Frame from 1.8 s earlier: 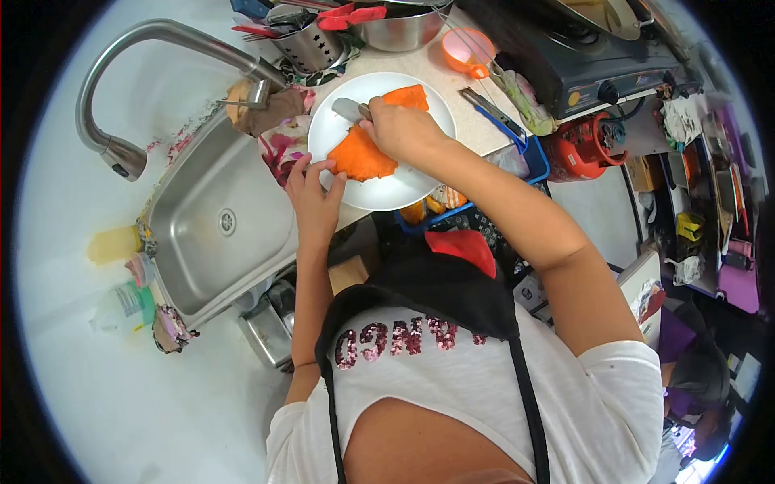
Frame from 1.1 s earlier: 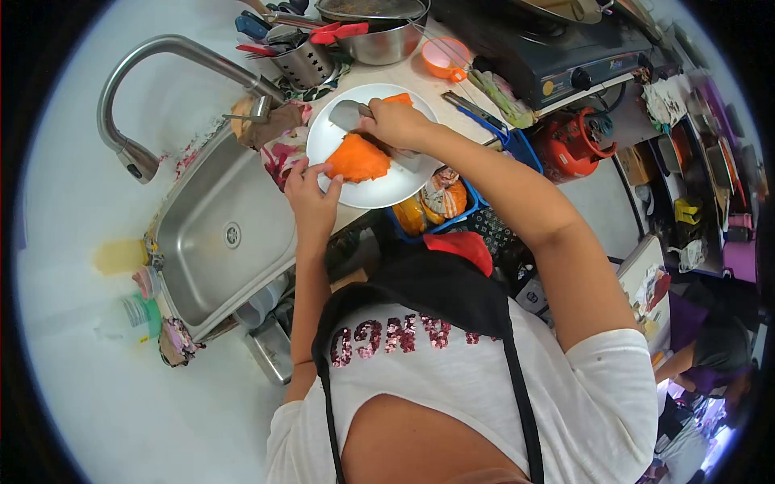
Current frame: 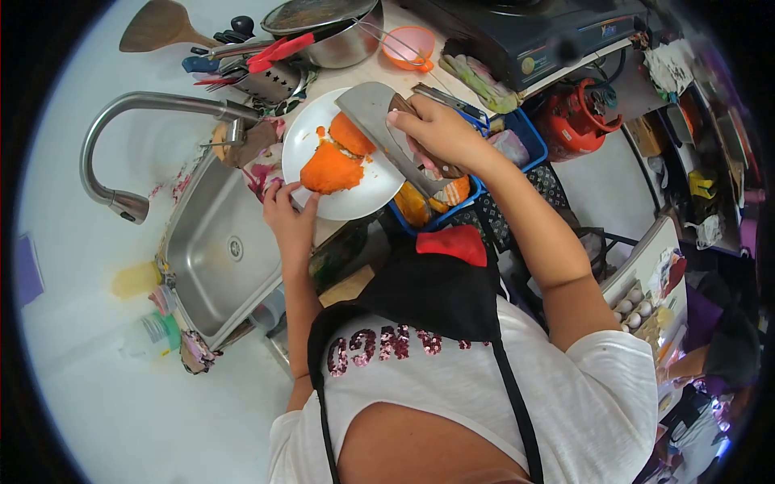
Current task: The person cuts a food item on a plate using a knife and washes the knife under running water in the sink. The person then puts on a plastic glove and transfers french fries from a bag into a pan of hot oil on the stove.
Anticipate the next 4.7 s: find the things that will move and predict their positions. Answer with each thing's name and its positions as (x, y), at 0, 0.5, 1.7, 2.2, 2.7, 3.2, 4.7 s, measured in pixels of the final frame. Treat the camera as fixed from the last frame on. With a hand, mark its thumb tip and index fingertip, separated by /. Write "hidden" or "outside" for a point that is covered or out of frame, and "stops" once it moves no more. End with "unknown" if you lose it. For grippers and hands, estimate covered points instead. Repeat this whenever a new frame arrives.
wide-bladed knife with wooden handle: (392, 133) (373, 149) (208, 268) (196, 252) (190, 246) (185, 247) (205, 252)
metal faucet lever: (224, 142) (224, 142) (206, 156) (225, 147) stops
left hand: (313, 196)/(294, 185) (299, 203)/(289, 190) (201, 283)/(211, 274) (187, 266)/(195, 256) (179, 261)/(187, 248) (179, 264)/(187, 251) (189, 259)/(200, 248)
right hand: (390, 117)/(406, 128) (391, 115)/(386, 136) (191, 172)/(188, 152) (233, 226)/(211, 212) (288, 231)/(270, 203) (214, 279)/(199, 258) (186, 233)/(171, 220)

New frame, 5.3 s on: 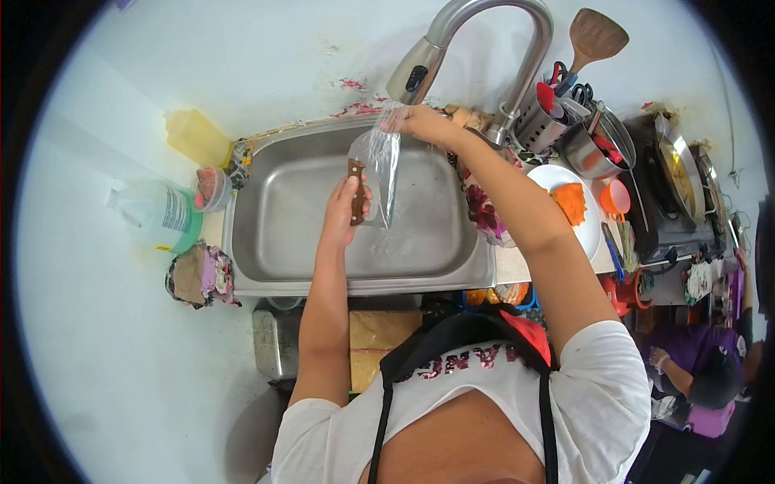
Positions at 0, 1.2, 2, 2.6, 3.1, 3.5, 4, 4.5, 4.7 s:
wide-bladed knife with wooden handle: (374, 179) (361, 176) (394, 164) (356, 173) (380, 160) (379, 162) (370, 174) (391, 178) (391, 186)
left hand: (355, 178)/(366, 180) (355, 171)/(353, 177) (394, 191)/(388, 168) (383, 193)/(383, 179) (382, 189)/(377, 171) (387, 190)/(378, 176) (383, 179)/(368, 172) (384, 166)/(387, 152) (377, 153)/(370, 137)
right hand: (383, 128)/(383, 131) (389, 196)/(395, 199) (394, 163)/(393, 161) (369, 173)/(365, 152) (404, 131)/(413, 122) (383, 148)/(397, 136) (370, 155)/(378, 154) (394, 157)/(397, 162) (392, 161)/(397, 167)

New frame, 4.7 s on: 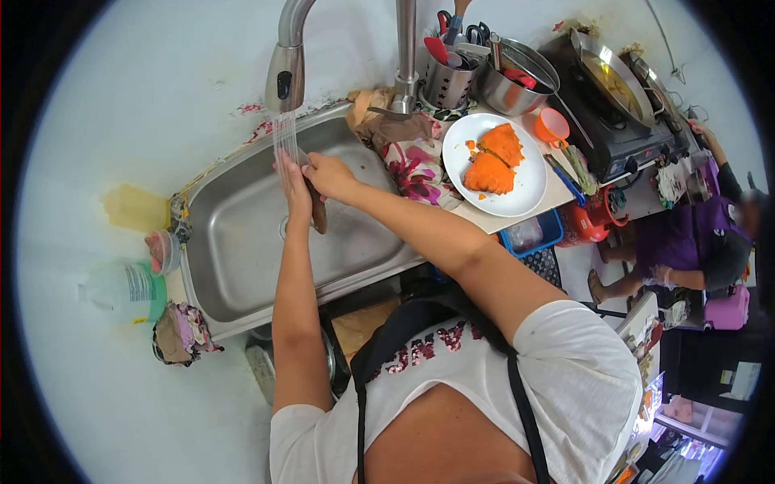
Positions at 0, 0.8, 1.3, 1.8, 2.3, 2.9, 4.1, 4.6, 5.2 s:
wide-bladed knife with wooden handle: (312, 191) (306, 171) (289, 188) (281, 185) (313, 178) (304, 183) (284, 192) (292, 206) (264, 249)
left hand: (290, 165)/(281, 152) (313, 184)/(306, 174) (254, 186)/(289, 187) (248, 190)/(279, 184) (291, 149)/(290, 145) (293, 159)/(301, 162) (294, 200)/(299, 193) (307, 201)/(306, 208) (276, 250)/(273, 252)
right hand: (305, 167)/(312, 172) (302, 151)/(306, 161) (286, 161)/(290, 165) (321, 197)/(327, 198) (273, 138)/(273, 146) (329, 128)/(334, 125) (310, 209)/(308, 192) (314, 222)/(312, 210) (331, 239)/(319, 228)

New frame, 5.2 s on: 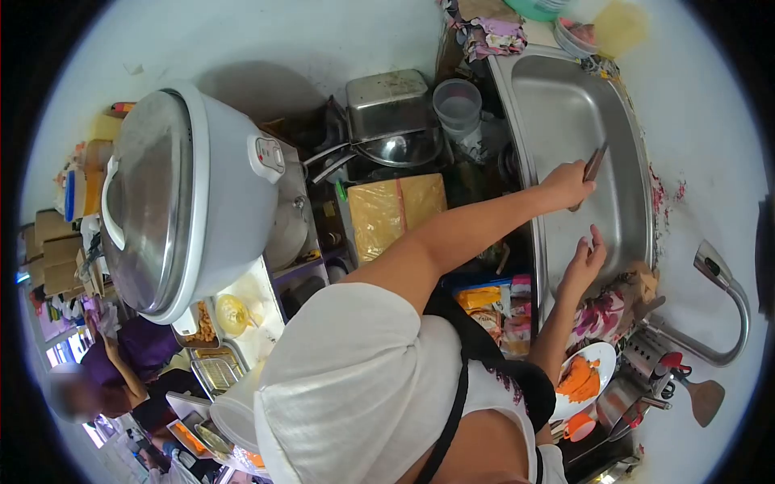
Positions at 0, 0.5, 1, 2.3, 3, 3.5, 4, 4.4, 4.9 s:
wide-bladed knife with wooden handle: (592, 169) (360, 96) (295, 145) hidden hidden hidden hidden hidden hidden
red hand towel: (512, 374) (512, 374) (512, 374) (512, 374) (512, 374) (499, 424) (505, 454) (484, 441) (495, 417)
left hand: (592, 185)/(583, 175) (360, 104)/(366, 107) (305, 137)/(308, 140) (304, 144)/(288, 155) (470, 288)/(469, 282) (483, 380)/(476, 376) (490, 428)/(473, 435) (491, 447)/(478, 429) (514, 402)/(496, 408)
right hand: (584, 240)/(593, 229) (555, 241)/(564, 225) (549, 239)/(555, 223) (537, 240)/(541, 225) (471, 343)/(466, 344) (473, 399)/(468, 400) (501, 433)/(501, 429) (484, 422)/(486, 422) (500, 411)/(501, 400)

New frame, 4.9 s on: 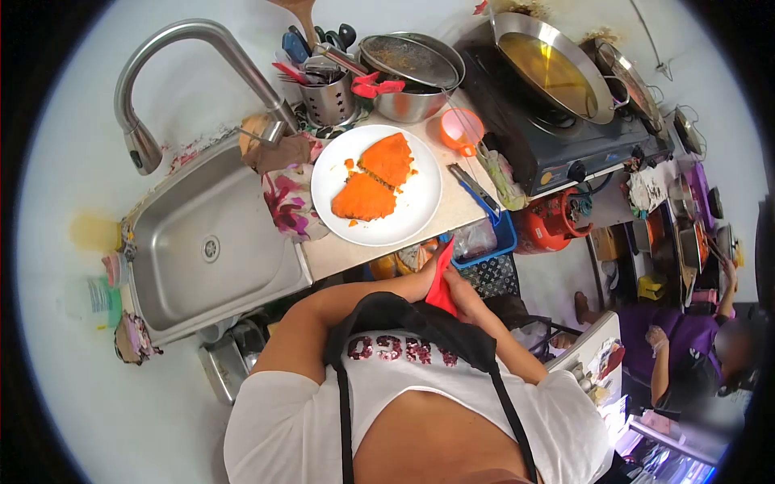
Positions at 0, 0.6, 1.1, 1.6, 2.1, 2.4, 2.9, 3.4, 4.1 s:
red hand towel: (441, 283) (445, 299) (424, 286) (435, 291) (435, 303) stops
small orange crust piece: (349, 163) (349, 163) (349, 163) (349, 163) (349, 163) (350, 163) (350, 164) (312, 323) hidden
left hand: (440, 239)/(459, 253) (461, 262)/(467, 280) (439, 251)/(455, 272) (443, 263)/(454, 283) (340, 158)/(341, 154) (343, 161)/(344, 155) (344, 162)/(341, 159) (283, 275)/(262, 268) outside/(189, 469)
right hand: (446, 264)/(440, 258) (456, 262)/(454, 255) (418, 259)/(417, 255) (442, 264)/(436, 258) (451, 282)/(455, 274) (448, 287)/(450, 279) (447, 282)/(449, 274) (439, 277)/(440, 269) (432, 277)/(434, 268)

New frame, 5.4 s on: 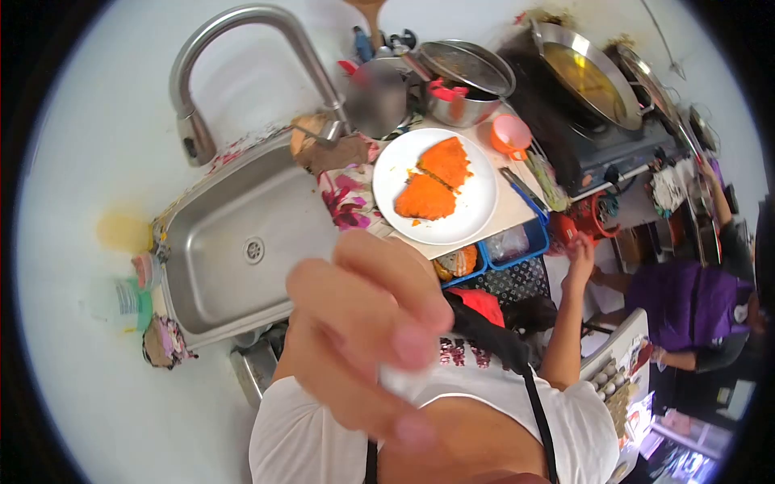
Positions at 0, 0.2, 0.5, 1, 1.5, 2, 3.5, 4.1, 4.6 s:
white round plate: (435, 185) (435, 185) (435, 185) (435, 185) (435, 185) (435, 185) (438, 196) (504, 254) (588, 339)
orange empanada half: (424, 198) (424, 198) (424, 198) (424, 198) (424, 198) (424, 198) (430, 212) (494, 269) (578, 343)
orange empanada half: (446, 161) (446, 161) (446, 161) (446, 161) (446, 161) (446, 161) (449, 169) (520, 229) (609, 335)
left hand: (423, 437)/(409, 441) (417, 315)/(439, 289) (353, 242)/(367, 212) (254, 265)/(252, 227) (271, 244)/(273, 216) (295, 219)/(303, 198) (240, 204)/(251, 188) (339, 169)/(352, 151) (417, 174)/(436, 162)
right hand: (576, 241)/(576, 232) (617, 214)/(618, 205) (621, 186)/(626, 182) (617, 178)/(622, 180) (615, 180)/(618, 176) (613, 183)/(614, 180) (478, 237)/(480, 226) (523, 307)/(528, 294) (567, 387)/(571, 379)

